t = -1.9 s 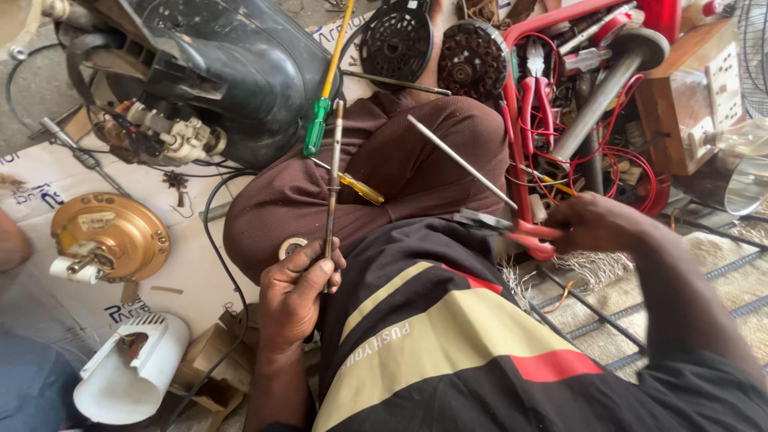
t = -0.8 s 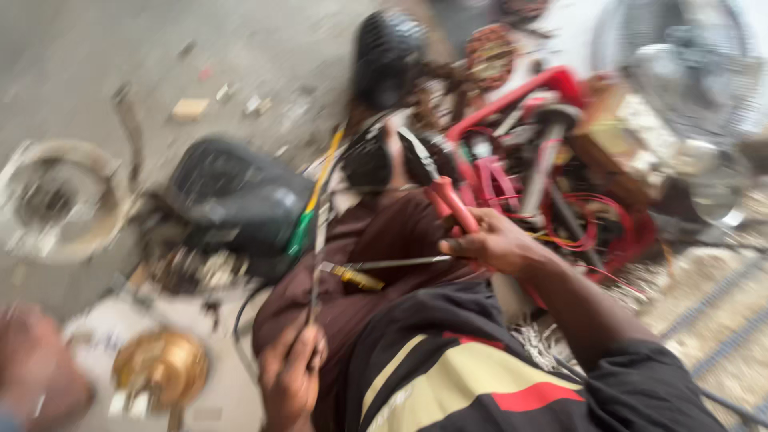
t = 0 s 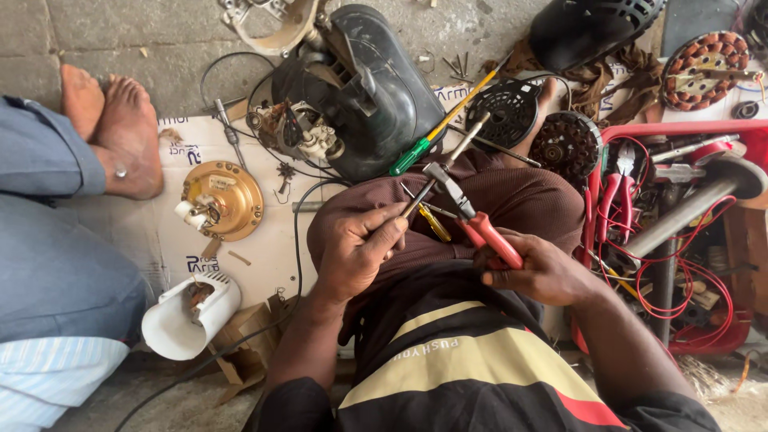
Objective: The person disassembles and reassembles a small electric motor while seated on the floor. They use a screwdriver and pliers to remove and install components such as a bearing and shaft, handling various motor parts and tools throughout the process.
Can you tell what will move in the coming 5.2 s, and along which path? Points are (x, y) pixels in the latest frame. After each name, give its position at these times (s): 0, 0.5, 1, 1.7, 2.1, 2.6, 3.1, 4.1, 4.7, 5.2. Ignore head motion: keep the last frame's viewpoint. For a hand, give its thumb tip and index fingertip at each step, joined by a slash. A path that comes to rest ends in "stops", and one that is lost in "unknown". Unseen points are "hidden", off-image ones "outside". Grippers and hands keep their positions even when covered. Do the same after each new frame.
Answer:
red-handled combination pliers: (473, 218) (460, 231) (430, 227) (469, 39) (474, 29) (447, 63) (450, 58) (459, 50) (461, 36) (454, 63)
steel motor shaft: (442, 170) (400, 176) (397, 172) outside outside (440, 3) outside outside outside outside
left hand: (401, 222)/(411, 206) (385, 192)/(379, 148) (409, 165)/(412, 155) (350, 236)/(343, 227) (353, 236)/(341, 227) (355, 235)/(341, 223) stops
right hand: (483, 282)/(479, 265) (504, 290)/(473, 271) (443, 289)/(442, 223) (448, 101)/(486, 64) (448, 93)/(481, 58) (443, 108)/(471, 77) (442, 114)/(471, 90) (453, 100)/(474, 81) (447, 103)/(477, 70) (449, 116)/(478, 86)

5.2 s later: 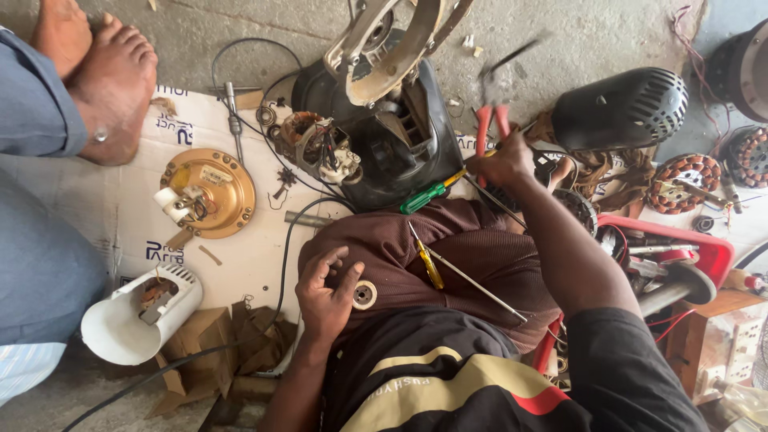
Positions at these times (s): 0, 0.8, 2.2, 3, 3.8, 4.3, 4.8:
red-handled combination pliers: (492, 118) (485, 130) (495, 117) (492, 125) (514, 155) (502, 235) (522, 180)
steel motor shaft: (514, 55) (505, 55) (535, 45) (531, 44) (566, 78) (565, 148) (552, 81)
left hand: (361, 265)/(346, 249) (362, 266)/(347, 250) (363, 268)/(349, 251) (364, 267)/(350, 250) (371, 237)/(364, 221) (480, 170)/(475, 185) (443, 211)/(443, 196)
right hand: (474, 167)/(506, 145) (473, 173)/(494, 161) (474, 168)/(506, 146) (471, 169)/(498, 149) (512, 219)/(501, 183) (497, 310)/(485, 258) (504, 247)/(516, 196)

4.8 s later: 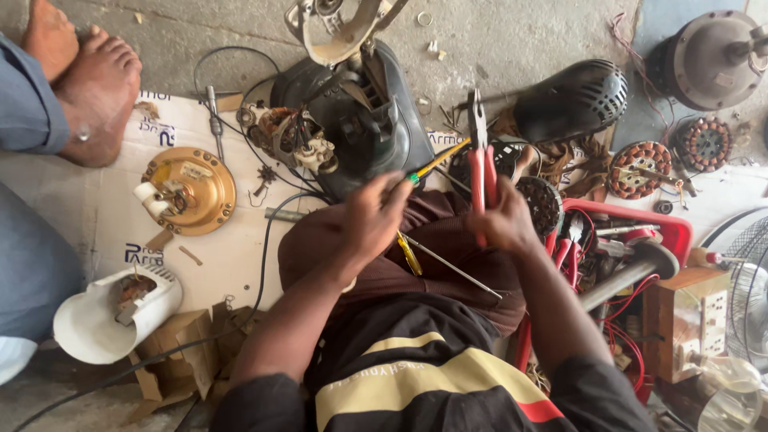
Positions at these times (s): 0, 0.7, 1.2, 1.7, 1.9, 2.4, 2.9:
red-handled combination pliers: (482, 161) (452, 99) (446, 118) (461, 116) (478, 147) (455, 284) (507, 331)
steel motor shaft: (497, 68) (485, 19) (464, 47) (493, 43) (502, 65) (410, 194) (364, 184)
left hand: (409, 184)/(410, 174) (322, 219)/(313, 211) (323, 217)/(315, 210) (322, 216)/(317, 209) (327, 205)/(327, 198) (414, 191)/(428, 186) (368, 195)/(376, 181)
right hand: (472, 223)/(480, 177) (438, 146)/(464, 125) (441, 156)/(451, 136) (459, 160)/(471, 153) (493, 206)/(473, 163) (509, 326)/(468, 297) (548, 364)/(529, 340)

